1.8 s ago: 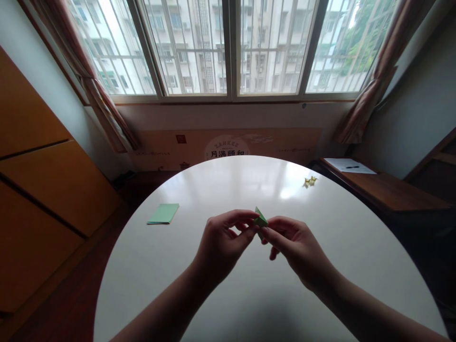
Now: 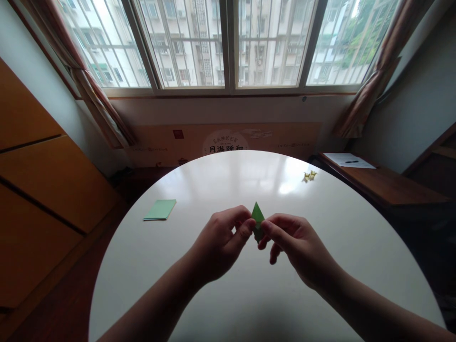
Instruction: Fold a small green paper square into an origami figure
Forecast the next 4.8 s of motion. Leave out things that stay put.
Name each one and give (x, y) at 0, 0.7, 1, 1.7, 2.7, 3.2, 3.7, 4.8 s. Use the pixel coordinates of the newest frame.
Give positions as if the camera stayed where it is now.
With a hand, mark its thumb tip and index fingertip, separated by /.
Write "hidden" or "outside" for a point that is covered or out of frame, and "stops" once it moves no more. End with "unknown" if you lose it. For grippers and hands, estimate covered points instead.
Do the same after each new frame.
folded green origami paper: (258, 220) (261, 222) (258, 220) (255, 221) (257, 223) (258, 222) (265, 213) (259, 220)
left hand: (255, 224)/(254, 236) (259, 226)/(261, 232) (258, 231)/(256, 240) (252, 231)/(247, 239) (254, 228)/(252, 235) (252, 227)/(255, 231) (258, 221)/(256, 226) (258, 224)/(255, 232)
right hand: (260, 226)/(255, 237) (261, 226)/(260, 236) (256, 231)/(255, 233) (253, 233)/(253, 235) (262, 230)/(262, 232) (261, 227)/(266, 231) (268, 221)/(270, 225) (260, 225)/(264, 228)

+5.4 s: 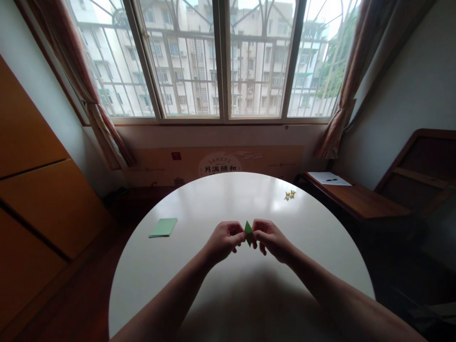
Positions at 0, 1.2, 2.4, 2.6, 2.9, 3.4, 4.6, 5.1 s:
folded green origami paper: (249, 233) (248, 225) stops
left hand: (249, 237)/(245, 242) (245, 227)/(246, 226) (244, 230)/(249, 222) (245, 228)/(248, 220) (247, 229)/(249, 220) (248, 231)/(250, 222) (246, 228)/(248, 220) (243, 230)/(248, 219)
right hand: (253, 237)/(253, 238) (246, 233)/(245, 235) (249, 230)/(251, 224) (248, 229)/(247, 224) (247, 232)/(250, 229) (248, 231)/(251, 229) (248, 231)/(249, 227) (253, 229)/(251, 223)

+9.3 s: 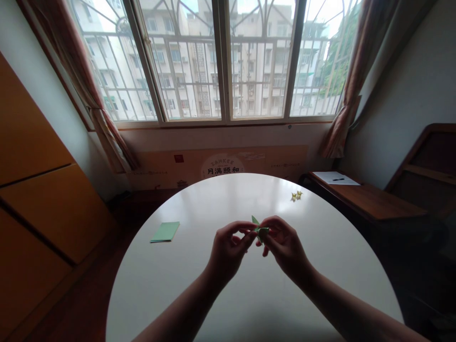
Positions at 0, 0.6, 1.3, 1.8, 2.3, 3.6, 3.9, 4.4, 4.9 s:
folded green origami paper: (259, 229) (259, 229) (252, 231) (253, 232) (253, 234) (250, 231) stops
left hand: (257, 233)/(258, 230) (256, 239)/(259, 228) (254, 235)/(256, 231) (256, 235)/(257, 237) (256, 232)/(258, 235) (245, 229)/(258, 221) (246, 227)/(258, 217) (247, 226)/(257, 217) (252, 226)/(250, 222)
right hand: (258, 232)/(262, 232) (255, 235)/(262, 224) (257, 239)/(256, 230) (258, 234)/(257, 233) (259, 232)/(258, 234) (255, 235)/(252, 230) (256, 233)/(252, 227) stops

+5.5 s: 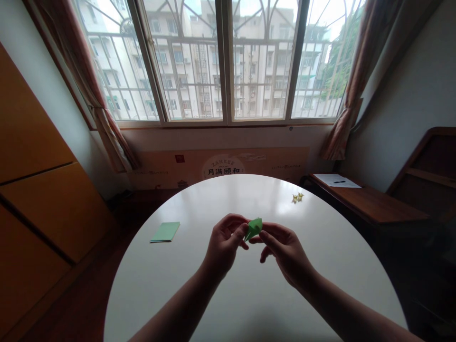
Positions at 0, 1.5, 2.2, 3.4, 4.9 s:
left hand: (250, 225)/(248, 225) (255, 231)/(250, 232) (246, 239)/(258, 233) (257, 242)/(254, 224) (253, 235)/(251, 239)
right hand: (259, 234)/(254, 226) (253, 235)/(252, 232) (253, 239)/(255, 227) (251, 249)/(257, 233) (251, 242)/(255, 238)

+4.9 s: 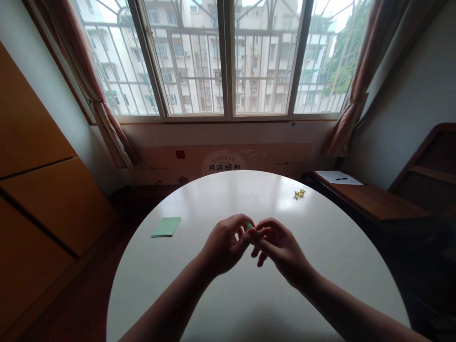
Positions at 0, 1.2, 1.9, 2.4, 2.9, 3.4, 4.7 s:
folded green origami paper: (250, 228) (257, 231) (255, 231) (254, 236) (253, 242) (259, 233) (259, 246)
left hand: (254, 231)/(253, 235) (254, 225)/(254, 230) (251, 227)/(253, 225) (252, 231)/(255, 222) (257, 230)/(253, 219) (259, 230)/(255, 229) (259, 232)/(260, 236)
right hand: (253, 238)/(257, 234) (255, 236)/(261, 224) (256, 232)/(253, 227) (254, 235)/(254, 238) (254, 237)/(251, 244) (260, 230)/(259, 239) (257, 241)/(255, 245)

